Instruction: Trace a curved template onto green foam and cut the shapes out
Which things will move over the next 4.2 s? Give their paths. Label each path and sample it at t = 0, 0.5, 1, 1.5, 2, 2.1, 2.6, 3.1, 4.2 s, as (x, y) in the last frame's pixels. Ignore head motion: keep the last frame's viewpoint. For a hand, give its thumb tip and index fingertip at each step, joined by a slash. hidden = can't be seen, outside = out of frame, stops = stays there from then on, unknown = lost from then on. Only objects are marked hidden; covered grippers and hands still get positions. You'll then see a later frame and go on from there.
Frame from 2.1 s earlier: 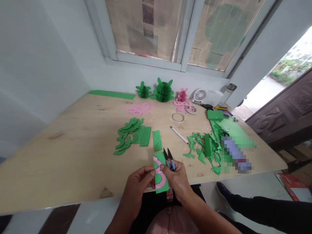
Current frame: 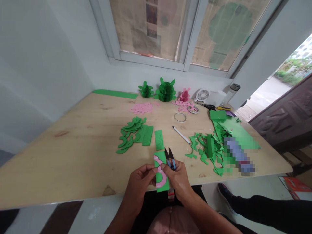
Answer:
green foam piece with pink curved template: (161, 172) (162, 171) (154, 168) (159, 168) (162, 168) (162, 168) (163, 168) (163, 168) (166, 167)
blue-handled thread snips: (171, 160) (171, 159) (175, 146) (173, 154) (174, 155) (174, 155) (174, 156) stops
left hand: (161, 168)/(160, 172) (161, 168)/(160, 171) (154, 166)/(152, 168) (158, 165)/(157, 169) (161, 164)/(159, 168) (161, 164)/(160, 168) (161, 164)/(160, 167) (163, 164)/(161, 166) (162, 166)/(163, 169)
right hand: (161, 164)/(165, 172) (161, 164)/(166, 172) (169, 148)/(167, 151) (165, 156)/(165, 162) (163, 159)/(165, 163) (163, 159)/(165, 164) (163, 159)/(166, 164) (164, 159)/(167, 164) (167, 159)/(171, 165)

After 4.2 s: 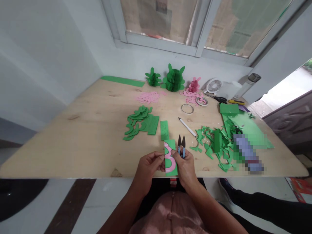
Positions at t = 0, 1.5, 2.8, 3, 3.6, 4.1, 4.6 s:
left hand: (166, 157)/(167, 160) (168, 158)/(168, 161) (167, 154)/(167, 154) (168, 151)/(167, 152) stops

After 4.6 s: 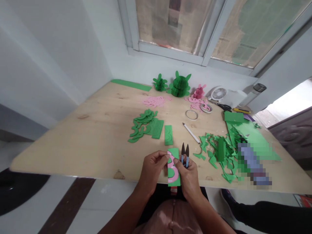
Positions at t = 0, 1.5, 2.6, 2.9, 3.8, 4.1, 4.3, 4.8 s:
green foam piece with pink curved template: (174, 167) (170, 163) (172, 161) (172, 161) (169, 158) stops
blue-handled thread snips: (185, 157) (181, 167) (185, 161) stops
left hand: (172, 156)/(171, 158) (171, 152)/(170, 152) (171, 151)/(169, 151) (170, 153)/(170, 151) (168, 157)/(167, 161) stops
right hand: (174, 158)/(176, 164) (180, 164)/(183, 181) (175, 164)/(179, 171) (175, 163)/(179, 170) (176, 162)/(176, 166) (174, 161)/(177, 166) stops

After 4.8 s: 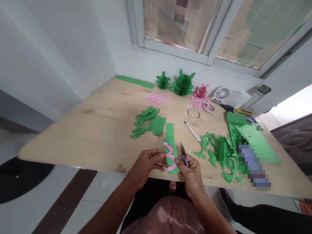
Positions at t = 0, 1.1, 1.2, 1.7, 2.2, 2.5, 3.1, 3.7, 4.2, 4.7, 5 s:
green foam piece with pink curved template: (171, 156) (163, 148) (163, 146) (164, 146) (167, 149) (168, 151) (166, 153) (162, 145) (159, 141) (164, 142) (166, 143)
blue-handled thread snips: (184, 156) (221, 165) (219, 166) (183, 161) (184, 152) (184, 153) (184, 155) (183, 156) (176, 164) (184, 153) (184, 153)
left hand: (168, 156)/(168, 158) (164, 148)/(162, 153) (163, 147)/(161, 149) (163, 146)/(161, 151) (167, 151)/(166, 155) (167, 152)/(166, 157) (169, 157)/(166, 159) (164, 146)/(160, 152) (161, 142)/(157, 147) (167, 144)/(162, 149) (168, 145)/(164, 150)
right hand: (174, 158)/(177, 165) (228, 159)/(213, 160) (226, 161)/(211, 162) (181, 161)/(175, 165) (174, 154)/(175, 159) (174, 155)/(175, 161) (173, 158)/(176, 164) (185, 153)/(176, 158) (179, 160)/(169, 166) (173, 153)/(176, 157) (172, 153)/(177, 161)

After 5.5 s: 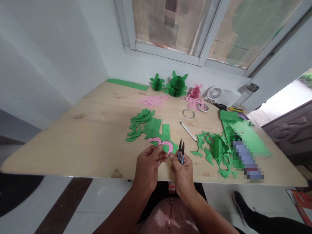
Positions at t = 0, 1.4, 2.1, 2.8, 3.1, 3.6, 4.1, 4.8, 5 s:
blue-handled thread snips: (181, 153) (184, 155) (184, 156) (183, 157) (183, 157) (183, 157) (184, 158) (184, 158) (186, 156)
left hand: (165, 147)/(161, 152) (168, 151)/(165, 152) (166, 150)/(166, 154) (166, 149)/(165, 153) (166, 150)/(165, 154) (167, 149)/(166, 153) (171, 155)/(168, 154) (174, 155)/(172, 159) (173, 158)/(172, 162)
right hand: (170, 153)/(174, 161) (173, 155)/(176, 164) (173, 156)/(177, 165) (172, 156)/(173, 165) (172, 157)/(174, 166) (173, 157)/(175, 166) (174, 156)/(175, 164) (174, 157)/(175, 165) (177, 155)/(177, 164)

